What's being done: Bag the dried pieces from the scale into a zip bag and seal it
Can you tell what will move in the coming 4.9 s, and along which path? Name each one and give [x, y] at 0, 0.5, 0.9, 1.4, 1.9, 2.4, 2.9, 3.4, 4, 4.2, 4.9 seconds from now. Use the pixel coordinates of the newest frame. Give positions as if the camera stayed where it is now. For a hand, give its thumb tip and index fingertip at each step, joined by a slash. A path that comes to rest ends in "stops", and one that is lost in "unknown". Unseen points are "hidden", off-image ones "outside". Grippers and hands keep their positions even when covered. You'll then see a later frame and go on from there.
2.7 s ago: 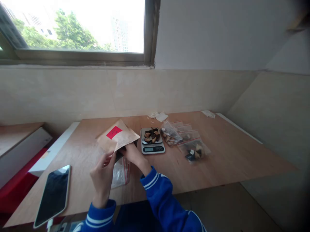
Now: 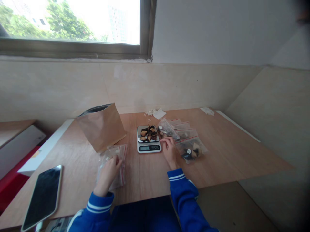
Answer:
clear zip bag with red seal: [114, 164] [133, 150] [127, 143] [128, 143] [127, 144] [127, 144] [127, 145] [126, 144] [131, 146] [131, 145] [128, 149]
left hand: [120, 160]/[119, 165] [129, 143]/[130, 150] [120, 137]/[120, 145] [123, 139]/[123, 146] [122, 140]/[123, 147] [123, 140]/[123, 147] [122, 139]/[123, 147] [123, 139]/[124, 146] [132, 141]/[131, 148] [132, 141]/[131, 148] [125, 140]/[128, 147]
right hand: [165, 143]/[160, 142] [140, 146]/[140, 142] [159, 136]/[156, 136] [154, 137]/[154, 131] [151, 139]/[151, 133] [150, 138]/[149, 134] [154, 137]/[151, 134] [155, 137]/[152, 133] [155, 133]/[153, 132] [147, 132]/[143, 132] [147, 136]/[145, 132]

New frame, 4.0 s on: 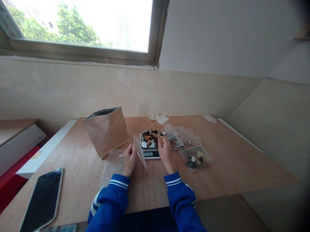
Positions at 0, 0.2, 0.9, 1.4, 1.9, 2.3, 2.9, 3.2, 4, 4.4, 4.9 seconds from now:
handful of dark dried peel pieces: [159, 140] [156, 138] [154, 141] [157, 141] [145, 143] [143, 146] [140, 151] [138, 150] hidden hidden hidden
left hand: [136, 146]/[135, 154] [136, 145]/[135, 153] [130, 145]/[131, 152] [132, 145]/[132, 152] [133, 145]/[135, 150] [133, 146]/[134, 153] [133, 147]/[135, 153] [131, 146]/[134, 151] [128, 145]/[130, 152] stops
right hand: [159, 139]/[157, 137] [153, 137]/[149, 138] [152, 141]/[149, 137] [158, 140]/[155, 139] [140, 141]/[137, 142] [138, 144]/[137, 148] [137, 137]/[137, 139] [135, 145]/[134, 142] [144, 139]/[145, 132] [147, 140]/[149, 135] [149, 136]/[152, 134]

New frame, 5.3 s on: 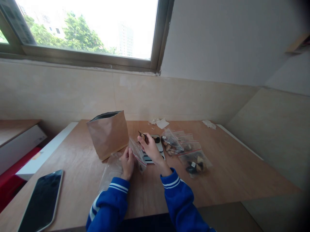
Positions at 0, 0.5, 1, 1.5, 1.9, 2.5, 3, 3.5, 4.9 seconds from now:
clear zip bag with red seal: [138, 155] [136, 156] [135, 155] [134, 153] [135, 154] [135, 156] [135, 154] [135, 154] [148, 159]
handful of brown dried peel pieces: [144, 137] [139, 143] [132, 149] [132, 150] [133, 149] [133, 151] [133, 153] [134, 151] hidden
small dark dried peel piece: hidden [149, 139] [149, 139] [147, 140] [135, 142] [132, 146] hidden hidden hidden
dark dried peel piece: [157, 140] [157, 140] [157, 140] [157, 140] [157, 140] [157, 140] [155, 140] [141, 139] hidden
left hand: [131, 149]/[133, 154] [130, 150]/[132, 156] [127, 149]/[130, 155] [127, 147]/[128, 154] [126, 147]/[128, 153] [129, 149]/[131, 155] [127, 147]/[128, 154] [128, 147]/[129, 154] [138, 147]/[139, 151]
right hand: [139, 137]/[140, 137] [136, 147]/[137, 142] [134, 146]/[131, 141] [147, 142]/[144, 138] [135, 139]/[135, 138] [132, 146]/[129, 149] [158, 142]/[155, 137] [145, 139]/[142, 137] [160, 149]/[153, 152]

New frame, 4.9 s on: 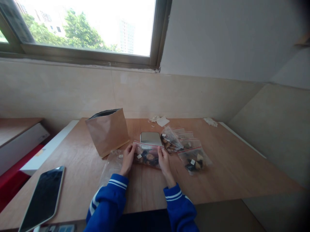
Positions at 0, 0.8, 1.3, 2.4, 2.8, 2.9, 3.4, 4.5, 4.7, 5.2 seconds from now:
left hand: [137, 144]/[138, 149] [135, 145]/[134, 145] [134, 145]/[133, 145] [135, 146]/[135, 146] [138, 147]/[137, 148] [138, 147]/[137, 148] [137, 146]/[138, 148] [139, 148]/[138, 150] [140, 148]/[138, 150] [141, 149]/[141, 150]
right hand: [159, 147]/[152, 149] [162, 149]/[158, 148] [162, 149]/[161, 149] [164, 148]/[162, 149] [165, 148]/[162, 148] [165, 148]/[162, 148] [163, 149]/[161, 148] [161, 149]/[161, 150] [161, 149]/[161, 150] [159, 149]/[158, 149]

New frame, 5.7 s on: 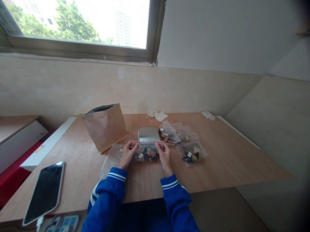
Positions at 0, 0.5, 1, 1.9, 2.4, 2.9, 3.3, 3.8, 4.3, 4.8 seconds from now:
clear zip bag with red seal: [147, 152] [146, 153] [147, 153] [146, 154] [146, 155] [146, 155] [146, 156] [146, 155] [145, 154] [169, 149]
left hand: [140, 144]/[139, 145] [141, 145]/[140, 145] [141, 145]/[140, 147] [143, 147]/[143, 147] [144, 148]/[145, 148] [145, 149]/[144, 149] [146, 150]/[145, 150] [143, 147]/[144, 149] [130, 141]/[141, 146] [129, 139]/[142, 147]
right hand: [156, 143]/[157, 143] [155, 145]/[154, 144] [155, 145]/[155, 144] [151, 146]/[150, 147] [149, 148]/[149, 149] [149, 148]/[148, 150] [147, 150]/[148, 150] [151, 146]/[150, 149] [160, 143]/[155, 150] [187, 147]/[180, 151]

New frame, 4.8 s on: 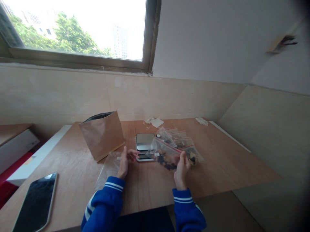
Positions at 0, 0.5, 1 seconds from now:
clear zip bag with red seal: [166, 155] [179, 157] [178, 157]
left hand: [127, 146]/[139, 154] [120, 142]/[124, 138] [96, 122]/[98, 125]
right hand: [184, 152]/[177, 157] [182, 164]/[199, 164] [175, 168]/[181, 160]

